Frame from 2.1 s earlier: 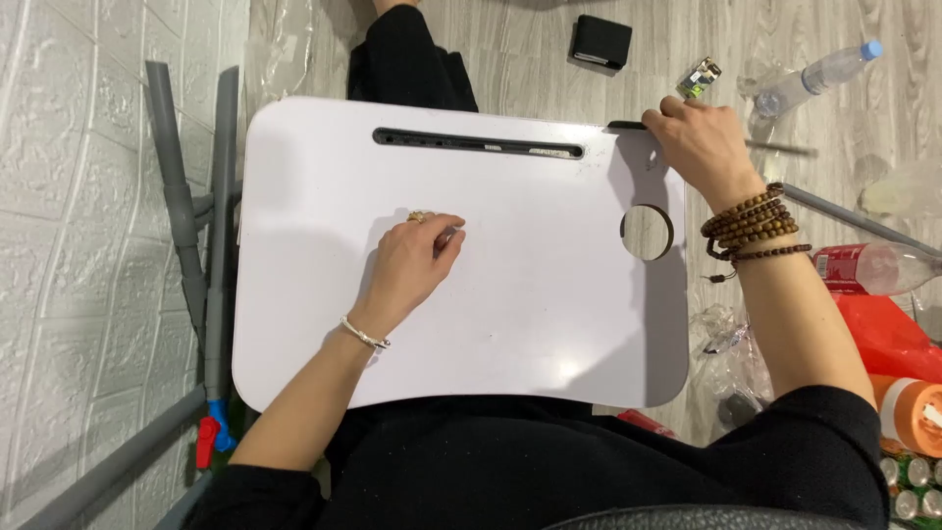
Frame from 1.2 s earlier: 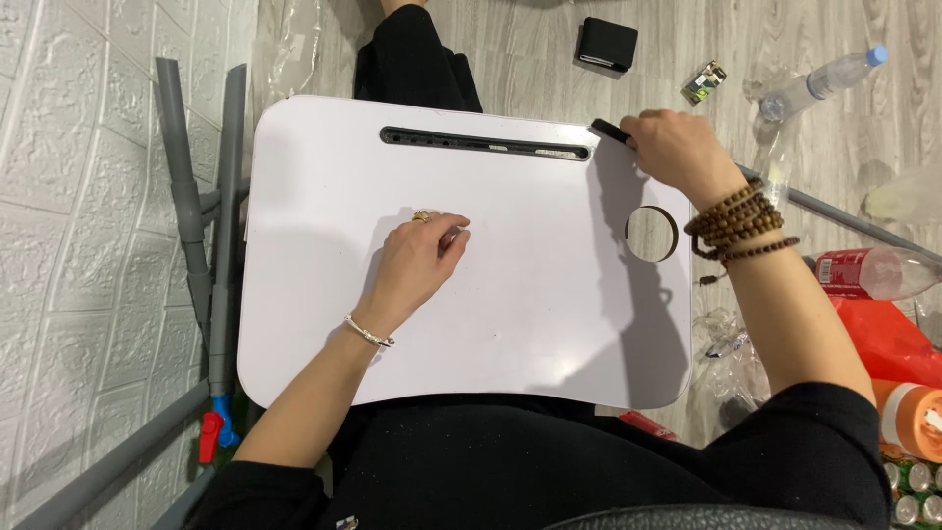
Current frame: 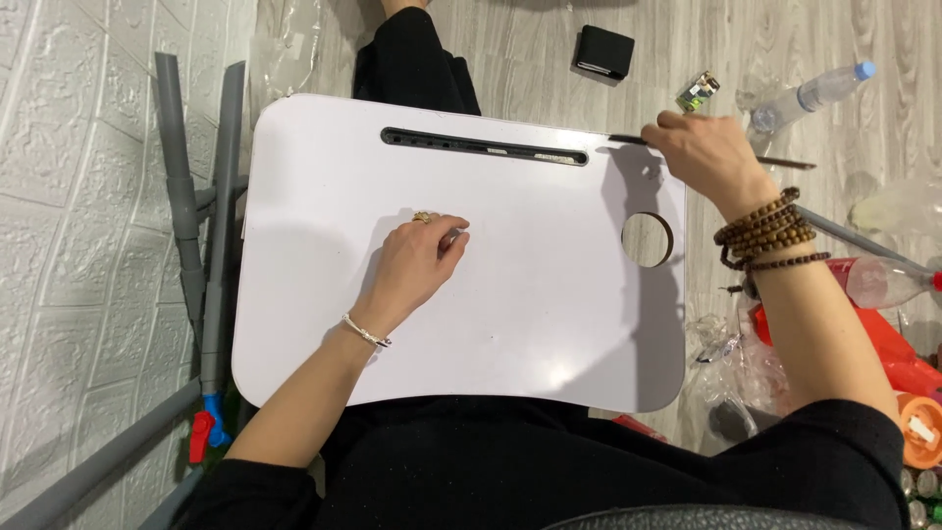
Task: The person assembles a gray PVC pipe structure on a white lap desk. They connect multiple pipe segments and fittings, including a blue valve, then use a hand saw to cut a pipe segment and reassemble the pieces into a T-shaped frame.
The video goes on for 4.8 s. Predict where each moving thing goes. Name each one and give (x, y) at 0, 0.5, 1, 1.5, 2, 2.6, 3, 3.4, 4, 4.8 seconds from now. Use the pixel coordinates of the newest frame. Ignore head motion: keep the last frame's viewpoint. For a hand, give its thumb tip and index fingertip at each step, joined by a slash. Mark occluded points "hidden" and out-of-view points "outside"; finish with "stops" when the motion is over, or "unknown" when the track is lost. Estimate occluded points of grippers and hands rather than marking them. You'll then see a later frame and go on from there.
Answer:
hand saw with black handle: (712, 152) (675, 153) (646, 134) (599, 135) (599, 143) (562, 135) (540, 116) (529, 111) (501, 111) (484, 218)
left hand: (462, 239)/(464, 232) (461, 238)/(464, 230) (460, 238)/(463, 230) (461, 240)/(465, 226) (460, 240)/(464, 228) (460, 239)/(465, 229) (462, 239)/(466, 229) (463, 238)/(466, 227) (464, 238)/(466, 228) (304, 212)/(291, 184)
right hand: (670, 136)/(659, 141) (630, 139)/(623, 144) (598, 119)/(594, 120) (542, 121)/(547, 126) (547, 129)/(550, 138) (503, 122)/(514, 127) (487, 89)/(489, 96) (471, 86)/(468, 91) (428, 88)/(428, 93) (502, 239)/(486, 236)

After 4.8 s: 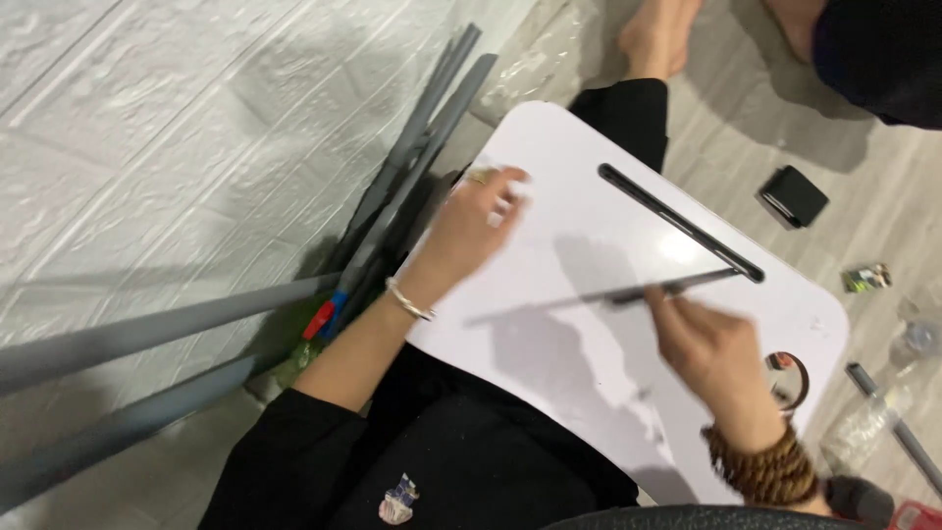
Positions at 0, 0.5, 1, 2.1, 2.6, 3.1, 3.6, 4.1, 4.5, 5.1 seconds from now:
hand saw with black handle: (670, 287) (638, 334) (649, 346) (654, 354) stops
H-shaped gray pipe assembly with blue valve: (395, 209) (384, 222) (381, 221) (615, 176) (660, 236) (619, 248) stops
left hand: (519, 206)/(524, 180) (384, 245)/(369, 229) (383, 242)/(364, 234) (569, 161)/(568, 123) (647, 205)/(633, 217) (606, 222)/(591, 229) stops
right hand: (662, 312)/(649, 302) (598, 390)/(603, 384) (623, 406)/(620, 398) (669, 394)/(677, 368) (686, 290)/(685, 259) (641, 293)/(636, 281) (645, 294)/(639, 280) (646, 294)/(641, 282) (646, 294)/(641, 282) (659, 297)/(646, 278)

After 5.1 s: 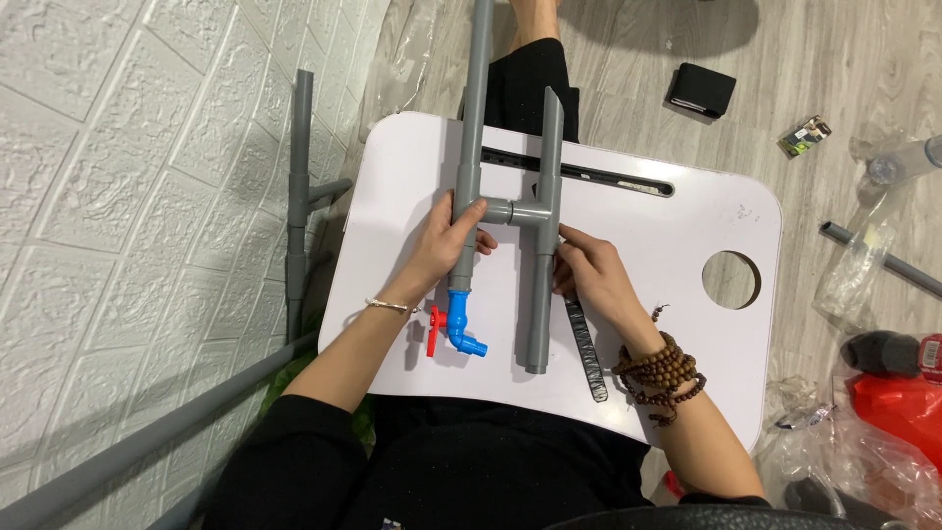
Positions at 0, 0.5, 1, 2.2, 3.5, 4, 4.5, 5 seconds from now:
H-shaped gray pipe assembly with blue valve: (509, 212) (510, 213) (510, 213) (510, 212) (510, 210) (502, 216) (483, 225) (490, 219)
left hand: (483, 201)/(479, 206) (485, 202)/(480, 209) (477, 193)/(480, 208) (475, 190)/(481, 204) (477, 187)/(481, 204) (489, 207)/(473, 216) (469, 203)/(456, 192) (308, 241)/(286, 220)
right hand: (565, 244)/(555, 228) (554, 254)/(556, 228) (552, 254)/(555, 229) (552, 248)/(557, 228) (553, 248)/(559, 227) (544, 259)/(565, 225) (545, 258)/(566, 213) (547, 254)/(569, 211)

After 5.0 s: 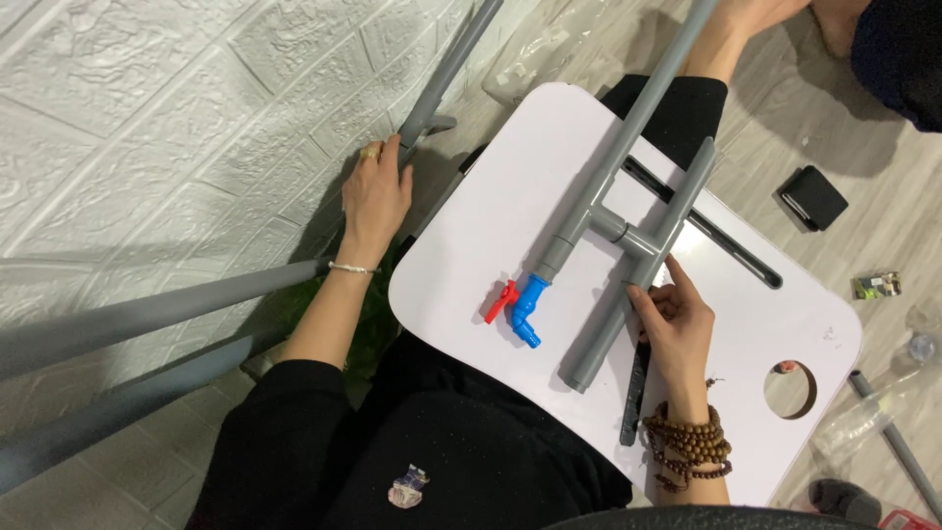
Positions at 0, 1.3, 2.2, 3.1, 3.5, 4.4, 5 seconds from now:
H-shaped gray pipe assembly with blue valve: (621, 234) (633, 236) (657, 240) stops
short gray T-shaped pipe piece: (368, 206) (445, 160) (578, 263) (568, 287) (607, 242) (603, 240) (532, 245)
long gray T-shaped pipe piece: (421, 113) (500, 2) (784, 252) (765, 360) (817, 371) (809, 368) (802, 428)
left hand: (405, 168)/(396, 138) (502, 106)/(499, 88) (656, 287)/(641, 273) (633, 340)/(612, 302) (650, 267)/(645, 226) (617, 303)/(640, 266) (596, 247)/(615, 275)
right hand: (632, 289)/(669, 258) (626, 295)/(662, 255) (800, 364)/(705, 301) (741, 353)/(701, 312) (785, 361)/(748, 304) (794, 362)/(749, 309) (777, 424)/(751, 380)

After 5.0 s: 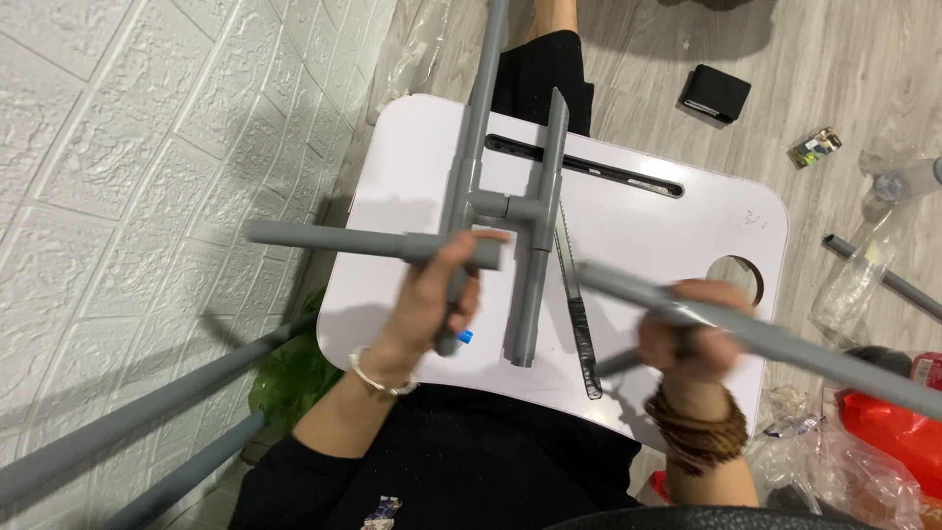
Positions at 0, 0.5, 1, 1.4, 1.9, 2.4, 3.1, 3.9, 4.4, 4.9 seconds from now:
H-shaped gray pipe assembly with blue valve: (506, 206) (506, 206) (506, 206) (506, 206) (506, 206) (523, 184) (535, 173) (529, 156) (532, 153) (530, 147)
short gray T-shaped pipe piece: (427, 249) (416, 253) (505, 311) (533, 330) (566, 356) (611, 369) (609, 370) (615, 371) (606, 353) (601, 350)
long gray T-shaped pipe piece: (714, 321) (704, 281) (678, 290) (672, 283) stops
left hand: (461, 232)/(500, 248) (487, 269)/(493, 229) (475, 291)/(513, 229) (510, 320)/(536, 244) (453, 269)/(428, 243) (492, 273)/(479, 281) (502, 259)/(506, 258) (495, 241)/(508, 243) stops
right hand: (698, 325)/(667, 293) (674, 278)/(659, 267) (662, 299)/(681, 321) (626, 337)/(611, 304) (562, 371)/(566, 311) (606, 383)/(625, 327) (599, 378)/(637, 325) (618, 371)/(599, 335) (608, 348)/(604, 314) (589, 369)/(610, 315)

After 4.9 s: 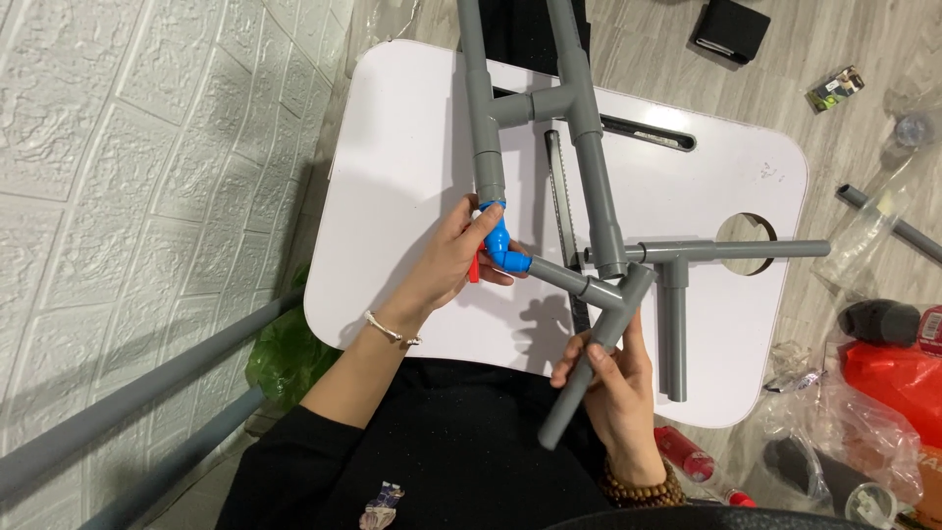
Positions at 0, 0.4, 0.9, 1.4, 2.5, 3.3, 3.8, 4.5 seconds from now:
H-shaped gray pipe assembly with blue valve: (530, 106) (534, 114) (535, 113) (539, 125) stops
short gray T-shaped pipe piece: (606, 327) (617, 321) (656, 309) (643, 281) (616, 290) (635, 299) (622, 303) (734, 276)
left hand: (494, 211)/(501, 210) (492, 211)/(504, 214) (494, 201)/(503, 204) (489, 207)/(507, 225) (458, 226)/(501, 244) (497, 257)/(518, 254) (499, 263)/(518, 252) (500, 266)/(491, 250)
right hand: (594, 347)/(617, 289) (598, 334)/(631, 274) (634, 313)/(651, 284) (609, 275)/(616, 283) (601, 286)/(584, 294) (613, 314)/(634, 269) (592, 317)/(601, 286) (721, 262)/(728, 251)

